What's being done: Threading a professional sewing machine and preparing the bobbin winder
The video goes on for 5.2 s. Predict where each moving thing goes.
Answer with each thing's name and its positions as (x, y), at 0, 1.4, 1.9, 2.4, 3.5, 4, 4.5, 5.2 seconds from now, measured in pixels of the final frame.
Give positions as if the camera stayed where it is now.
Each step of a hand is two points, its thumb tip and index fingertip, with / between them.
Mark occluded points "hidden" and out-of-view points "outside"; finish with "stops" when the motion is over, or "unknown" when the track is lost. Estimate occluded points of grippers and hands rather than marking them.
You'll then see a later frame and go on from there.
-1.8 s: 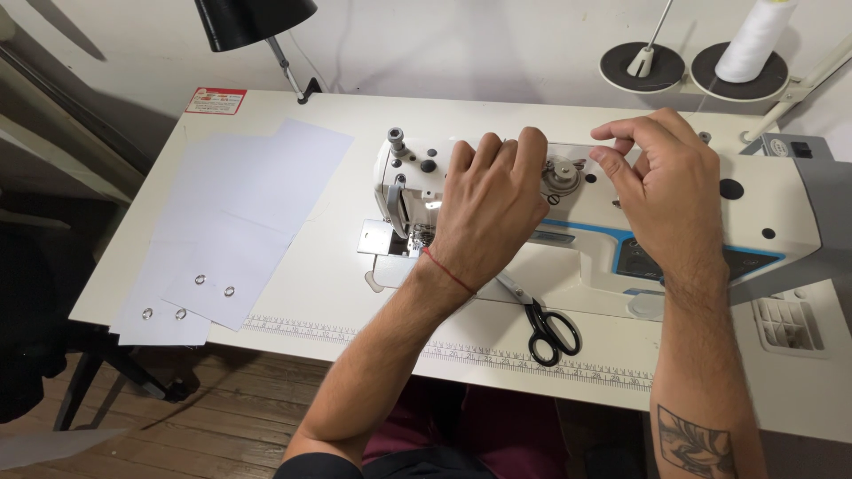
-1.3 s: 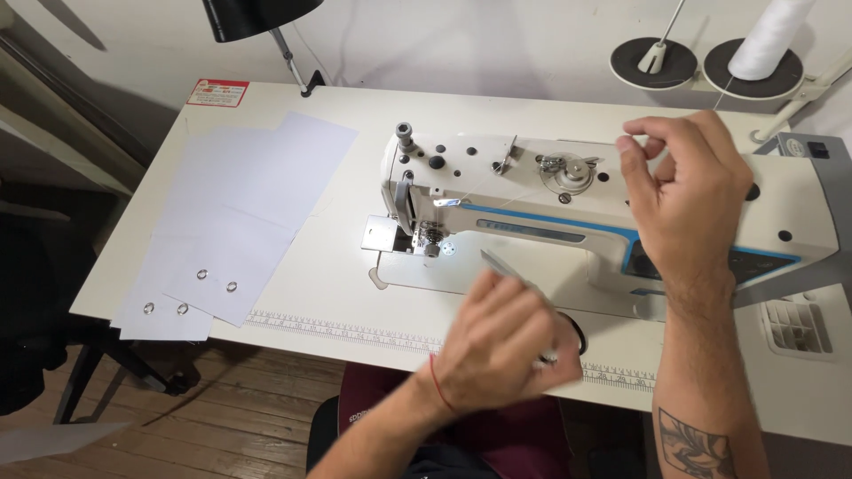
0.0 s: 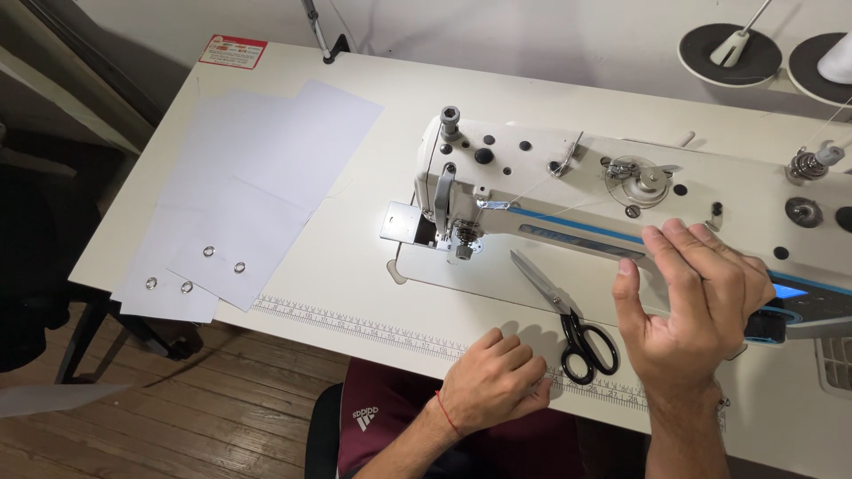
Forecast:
white sewing thread: (566, 173) (566, 173) (566, 173) (566, 173) (566, 173) (566, 173) (635, 183) (647, 188)
left hand: (549, 375)/(525, 378) (549, 371)/(526, 376) (548, 371)/(526, 376) (558, 359)/(558, 330) (413, 155)/(442, 122) (484, 204)/(476, 191) (610, 180)/(596, 200) (615, 171)/(605, 198)
right hand: (634, 254)/(649, 235) (613, 247)/(644, 218) (606, 240)/(644, 205) (602, 243)/(648, 203) (597, 247)/(647, 206) (599, 248)/(649, 210) stops

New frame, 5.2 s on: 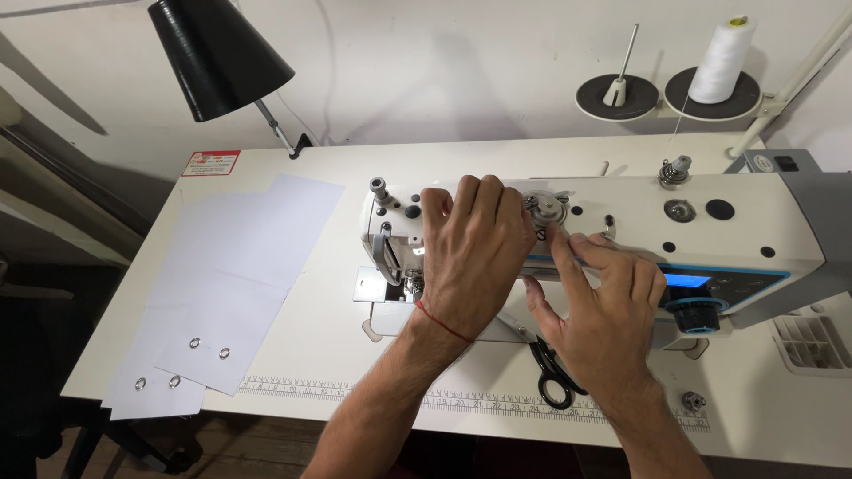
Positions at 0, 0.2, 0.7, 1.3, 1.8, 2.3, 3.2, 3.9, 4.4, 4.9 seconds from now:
white sewing thread: (527, 210) (527, 211) (528, 211) (529, 210) (530, 211) (530, 212) (532, 217) (516, 222) stops
left hand: (509, 202)/(507, 226) (509, 203)/(508, 228) (509, 206)/(507, 231) (507, 208)/(509, 231) (505, 208)/(509, 234) (498, 213)/(509, 236) (513, 225)/(512, 235) (511, 223)/(500, 233) (552, 250)/(489, 244) (546, 243)/(494, 230)

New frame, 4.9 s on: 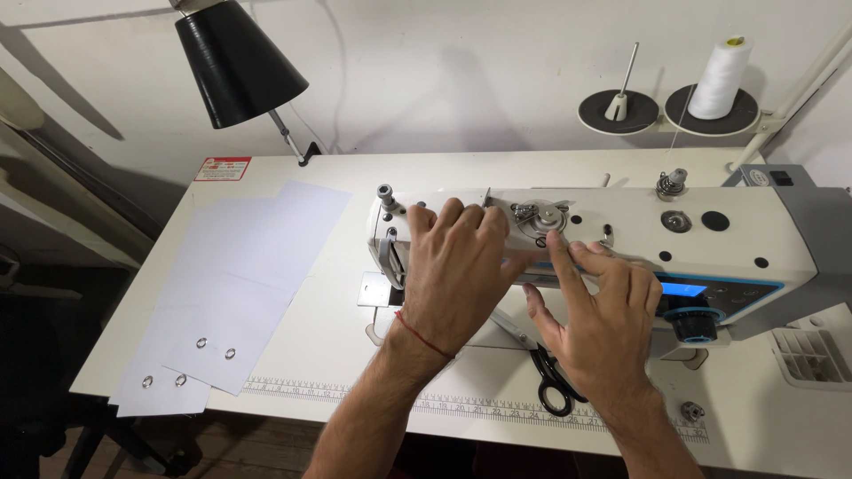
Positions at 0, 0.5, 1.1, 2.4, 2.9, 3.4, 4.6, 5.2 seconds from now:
white sewing thread: (514, 224) (527, 220) (524, 218) (532, 219) stops
left hand: (544, 249)/(494, 235) (487, 230)/(504, 253) (493, 221)/(499, 247) (499, 218)/(504, 240) (515, 222)/(510, 240) (510, 225)/(509, 240) (494, 229)/(512, 241) (493, 229)/(513, 242)
right hand: (527, 283)/(552, 238) (525, 285)/(552, 240) (526, 282)/(554, 240) (562, 217)/(578, 232) (566, 232)/(570, 212) stops

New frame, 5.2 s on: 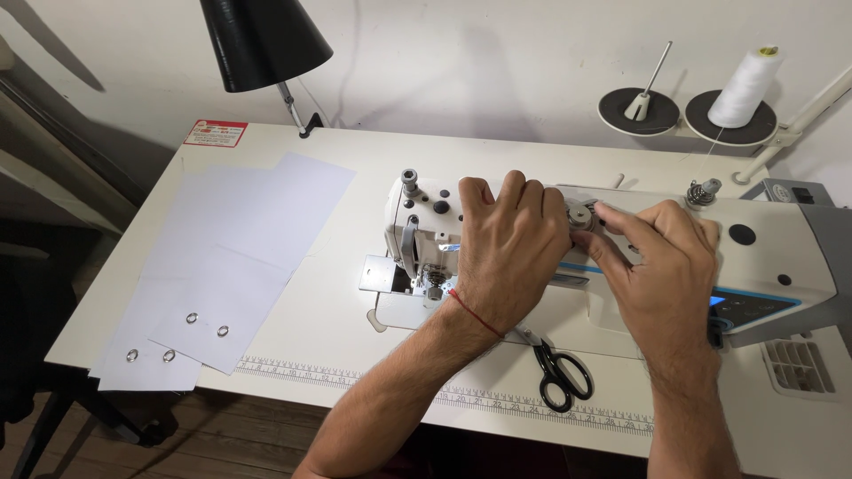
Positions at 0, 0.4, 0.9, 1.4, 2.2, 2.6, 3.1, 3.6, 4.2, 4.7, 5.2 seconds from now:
white sewing thread: (568, 216) (568, 214) (567, 214) (567, 213) (569, 212) (569, 216) (545, 215) (553, 218) (560, 212) stops
left hand: (519, 222)/(541, 237) (522, 221)/(541, 236) (523, 220)/(540, 235) (521, 221)/(542, 237) (524, 219)/(542, 232) (527, 221)/(544, 240) (528, 216)/(524, 228) (578, 245)/(536, 229) (561, 254)/(546, 212) (549, 247)/(551, 209) (574, 252)/(560, 204)

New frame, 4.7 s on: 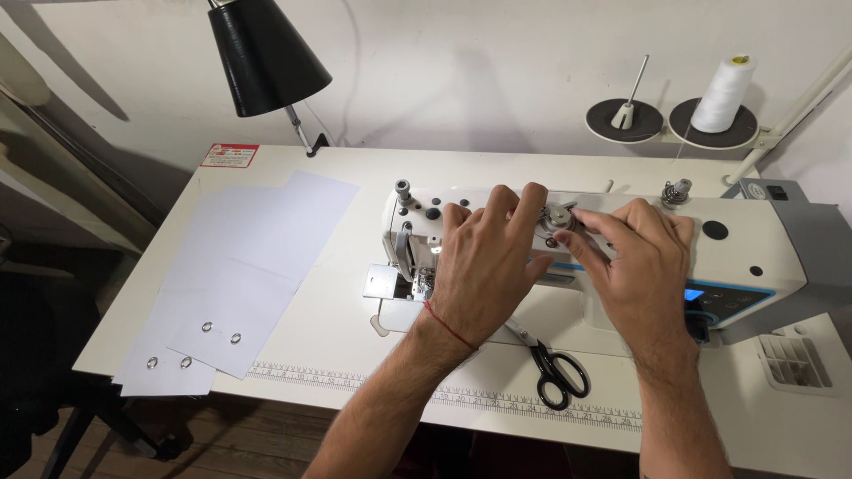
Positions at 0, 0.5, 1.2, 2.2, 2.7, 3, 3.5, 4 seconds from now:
left hand: (534, 249)/(532, 214) (558, 253)/(541, 209) (511, 217)/(544, 205) (499, 228)/(533, 205) (532, 228)/(515, 229) (498, 228)/(517, 237) stops
right hand: (561, 235)/(576, 213) (561, 234)/(577, 214) (558, 235)/(576, 214) (558, 236)/(576, 213) (565, 239)/(581, 206) (603, 265)/(629, 243) (614, 314)/(634, 291) (550, 393)/(551, 372)

